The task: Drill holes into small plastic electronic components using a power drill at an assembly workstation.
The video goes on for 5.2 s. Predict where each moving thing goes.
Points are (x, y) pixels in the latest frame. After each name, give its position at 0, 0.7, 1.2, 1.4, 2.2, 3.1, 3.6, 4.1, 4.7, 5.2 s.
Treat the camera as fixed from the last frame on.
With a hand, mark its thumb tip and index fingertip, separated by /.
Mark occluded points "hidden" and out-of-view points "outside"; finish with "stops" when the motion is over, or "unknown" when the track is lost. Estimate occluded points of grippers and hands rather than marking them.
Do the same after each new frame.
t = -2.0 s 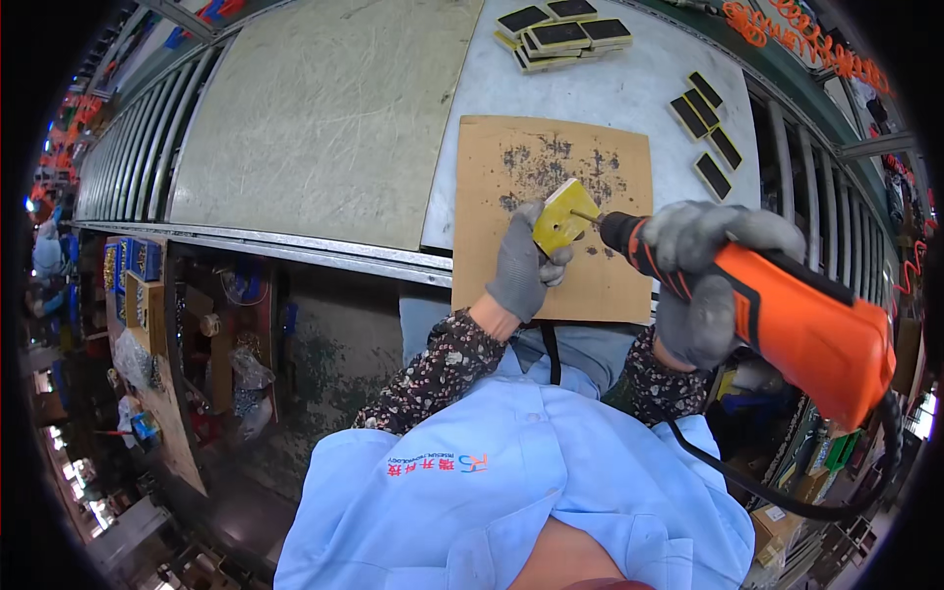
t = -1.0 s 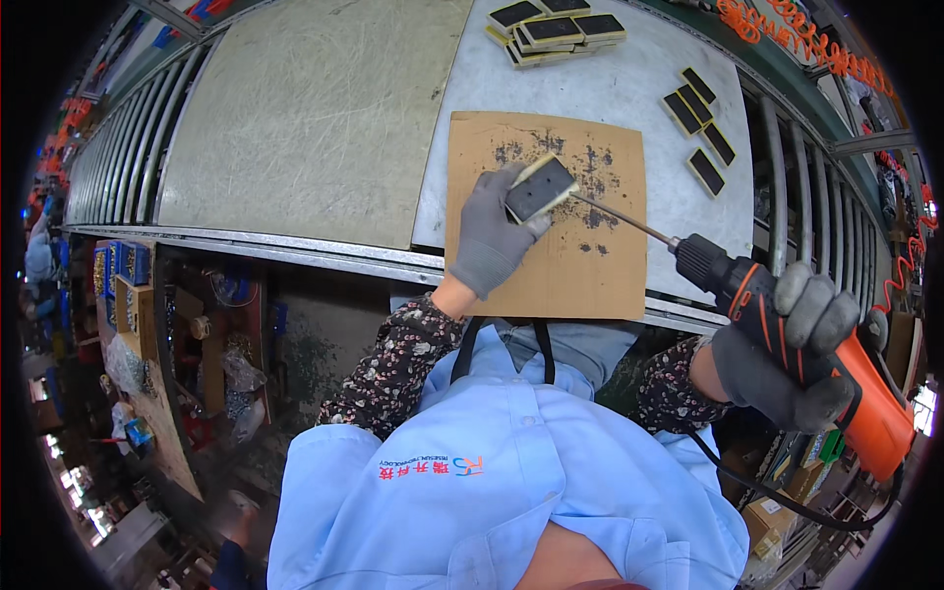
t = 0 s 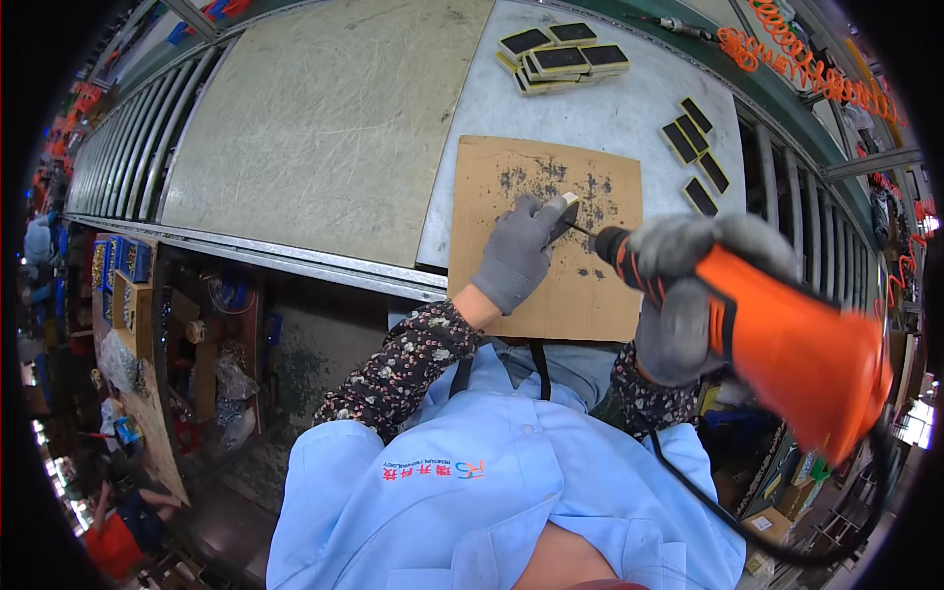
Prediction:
orange and black power drill: (752, 317) (782, 232) (772, 301) (780, 351) (784, 292) (792, 304) (781, 318) (795, 333) (783, 354) (757, 343)
yellow and black plastic component: (562, 217) (574, 216) (548, 215) (563, 213) (563, 224) (566, 210) (555, 217) (547, 227) (565, 213) (582, 235)
left hand: (540, 245)/(553, 198) (579, 227)/(592, 210) (543, 231)/(544, 183) (556, 238)/(556, 187) (551, 243)/(561, 197) (557, 233)/(561, 183) (550, 250)/(546, 201) (540, 238)/(533, 205) (531, 191)/(564, 215) (554, 214)/(575, 237)
right hand: (715, 298)/(748, 217) (752, 234)/(735, 187) (759, 295)/(774, 227) (792, 383)/(833, 293) (746, 264)/(775, 182) (763, 276)/(792, 207) (813, 343)/(832, 270) (799, 372)/(825, 273) (807, 397)/(846, 309) (706, 358)/(756, 284)

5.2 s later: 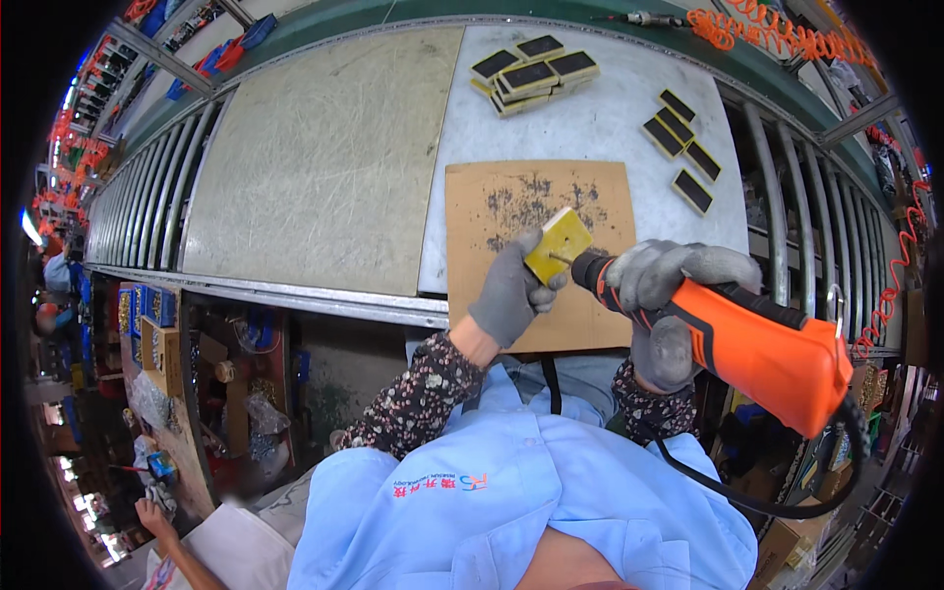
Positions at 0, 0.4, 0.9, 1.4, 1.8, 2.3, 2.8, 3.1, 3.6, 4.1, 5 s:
orange and black power drill: (715, 322) (809, 357) (810, 320) (820, 358) (794, 341) (734, 191) (563, 60) (513, 56) (522, 51) (493, 64) (549, 44)
yellow and black plastic component: (558, 245) (529, 132) (538, 42) (526, 40) stops
yellow and black plastic component: (692, 192) (692, 192) (692, 192) (621, 161) (515, 131) (489, 170) (482, 175) stops
left hand: (533, 229)/(559, 248) (530, 153)/(507, 129) (537, 51)/(514, 32) (692, 195)/(706, 185) (506, 154)/(491, 102) (495, 184)/(483, 147) (500, 202)/(487, 170) stops
right hand: (659, 346)/(707, 261) (816, 390)/(847, 313) (820, 352)/(830, 297) (830, 394)/(850, 326) (818, 371)/(835, 287) (749, 182)/(727, 132) (543, 54)/(537, 12) (480, 60)/(490, 24) (486, 61)/(502, 21) (471, 62)/(473, 17) (499, 48)/(499, 7)

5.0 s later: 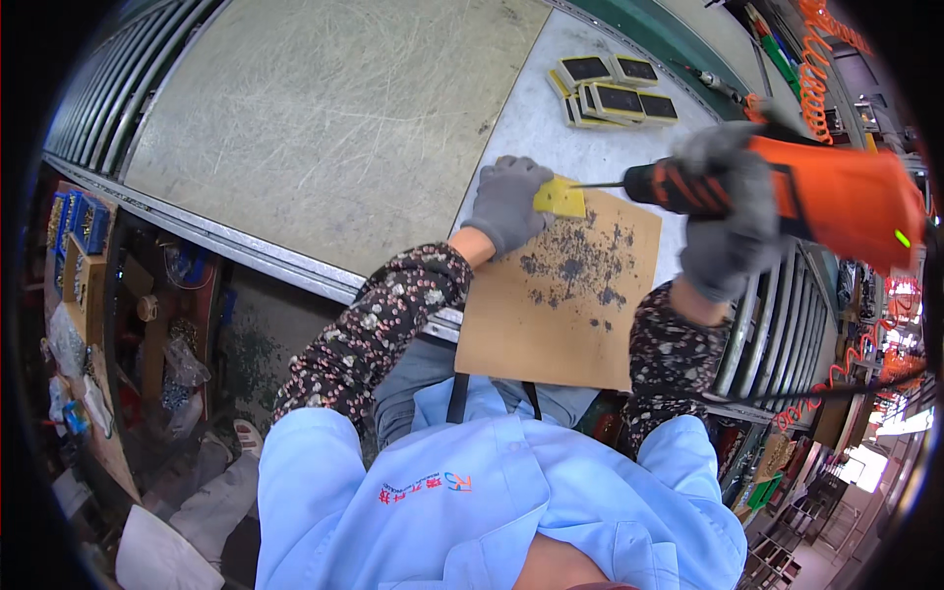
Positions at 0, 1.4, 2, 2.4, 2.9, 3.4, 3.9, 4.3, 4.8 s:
orange and black power drill: (782, 192) (743, 227) (731, 217) (718, 212) (727, 225) (711, 211) (698, 207) (757, 283) (769, 441)
yellow and black plastic component: (559, 198) (548, 230) (548, 231) (550, 232) (551, 232) (550, 233) (550, 230) (547, 228) (590, 249)
left hand: (546, 213)/(546, 173) (532, 253)/(534, 208) (532, 254)/(534, 210) (535, 254)/(536, 212) (534, 254)/(535, 214) (532, 255)/(535, 212) (534, 253)/(536, 214) (528, 249)/(531, 209) (576, 229)/(593, 258)
right hand: (745, 156)/(748, 102) (754, 229)/(755, 142) (743, 225)/(748, 137) (693, 204)/(703, 144) (748, 241)/(745, 129) (740, 220)/(728, 123) (642, 186)/(662, 125) (730, 263)/(754, 183) (781, 477)/(810, 420)

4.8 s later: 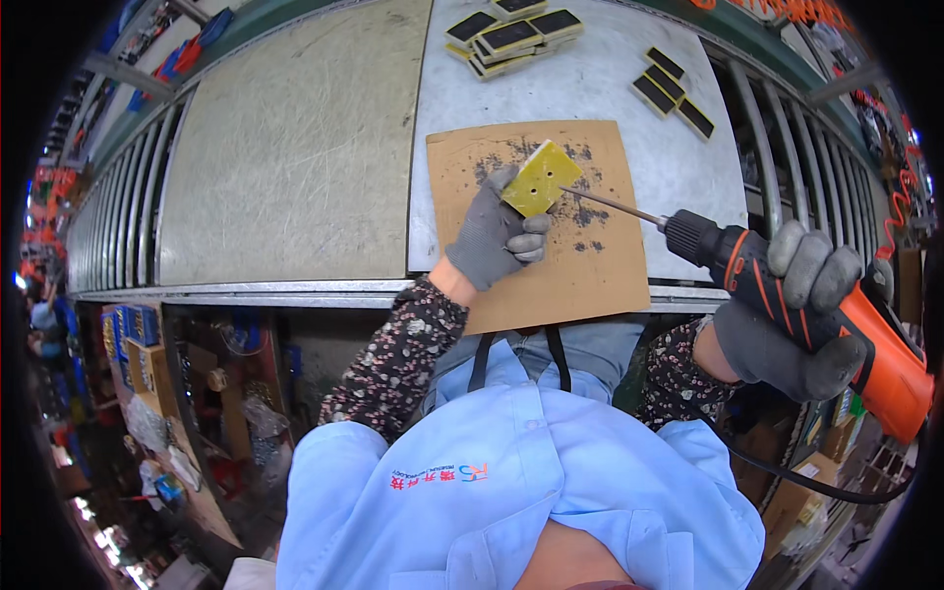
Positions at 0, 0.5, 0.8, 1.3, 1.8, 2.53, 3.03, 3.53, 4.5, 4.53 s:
orange and black power drill: (811, 313) (777, 308) (748, 306) (734, 300) (767, 283) (712, 250) (734, 334) (786, 318) (772, 297) (772, 297)
yellow and black plastic component: (541, 180) (552, 180) (552, 170) (537, 177) (522, 170) (527, 177) (534, 165) (526, 170) (513, 229) (518, 238)
left hand: (514, 166)/(551, 187) (519, 168)/(556, 190) (518, 156)/(554, 178) (502, 167)/(539, 185) (486, 162)/(532, 182) (495, 166)/(537, 185) (502, 146)/(536, 166) (530, 186)/(510, 158) (513, 248)/(493, 206) (521, 255)/(503, 213)
right hand: (846, 365)/(860, 259) (752, 345)/(792, 238) (680, 291)/(720, 207) (670, 300)/(717, 214) (735, 292)/(787, 172) (616, 250)/(668, 161) (693, 364)/(770, 260) (803, 377)/(861, 284) (804, 354)/(844, 239) (805, 347)/(839, 234)

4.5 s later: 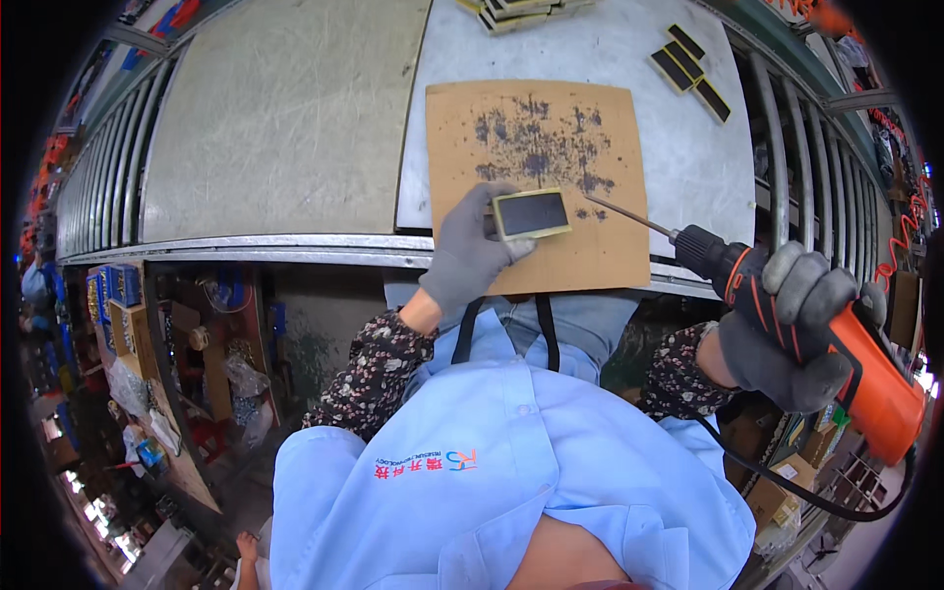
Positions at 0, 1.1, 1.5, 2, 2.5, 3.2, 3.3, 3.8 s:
orange and black power drill: (807, 327) (780, 230) (785, 225) (766, 217) (712, 149) (762, 218) stops
yellow and black plastic component: (531, 214) (580, 205) stops
left hand: (533, 233)/(516, 185) (571, 235)/(556, 191) stops
right hand: (829, 382)/(877, 283) (771, 240)/(781, 151) (792, 251)/(797, 131) (771, 239)/(771, 127) (609, 140)/(643, 68) (708, 193)/(739, 99) (709, 194)/(738, 100) (710, 191)/(739, 110)

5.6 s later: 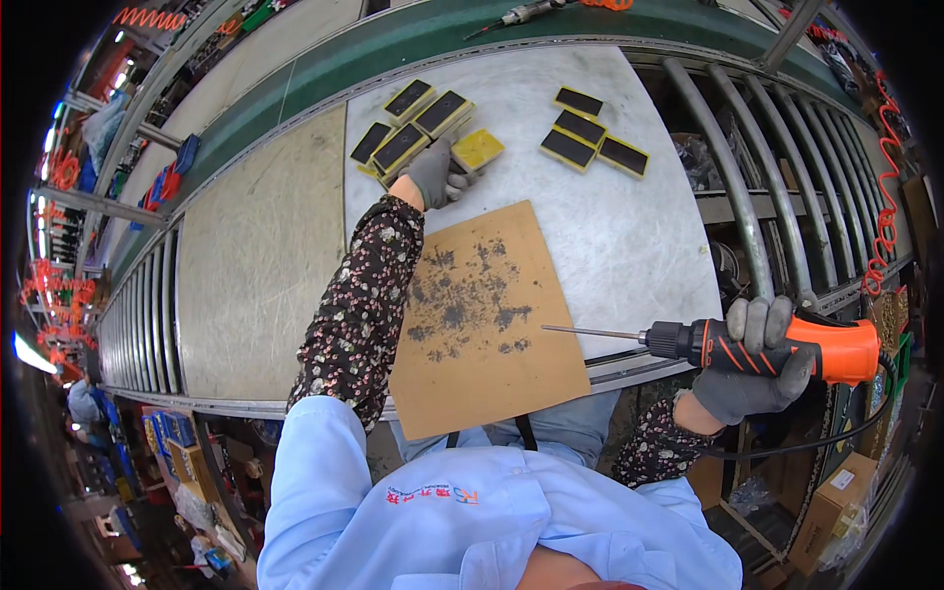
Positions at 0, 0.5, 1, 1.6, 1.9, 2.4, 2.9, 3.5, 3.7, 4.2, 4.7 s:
orange and black power drill: (767, 348) (768, 340) (765, 373) (604, 243) (567, 220) (584, 224) (592, 226) (597, 233) (601, 235) (578, 214) (622, 222)
yellow and black plastic component: (568, 149) (526, 151) (468, 158) (359, 319) (353, 251) (331, 262) (353, 251) (334, 260) (345, 260) (349, 233) (384, 231)
brown cardboard sheet: (475, 317) (475, 317) (475, 317) (475, 317) (482, 311) (470, 310) (476, 308) (469, 313) (474, 319) (471, 299) (500, 322)
left hand: (460, 134)/(479, 166) (596, 167)/(560, 122) (458, 133)/(476, 113) (328, 313)/(351, 293) (343, 255)/(349, 244) (309, 274)/(326, 244) (324, 259)/(341, 232) (304, 284)/(330, 241) (324, 249)/(336, 221) (324, 259)/(348, 230) (395, 232)/(370, 210)
right hand: (811, 357)/(807, 286) (812, 353)/(806, 281) (815, 384)/(805, 320) (580, 238)/(577, 225) (543, 208)/(548, 204) (577, 207)/(565, 207) (585, 207)/(566, 206) (599, 217)/(574, 214) (597, 214)/(574, 213) (586, 213)/(558, 221) (603, 205)/(594, 195)

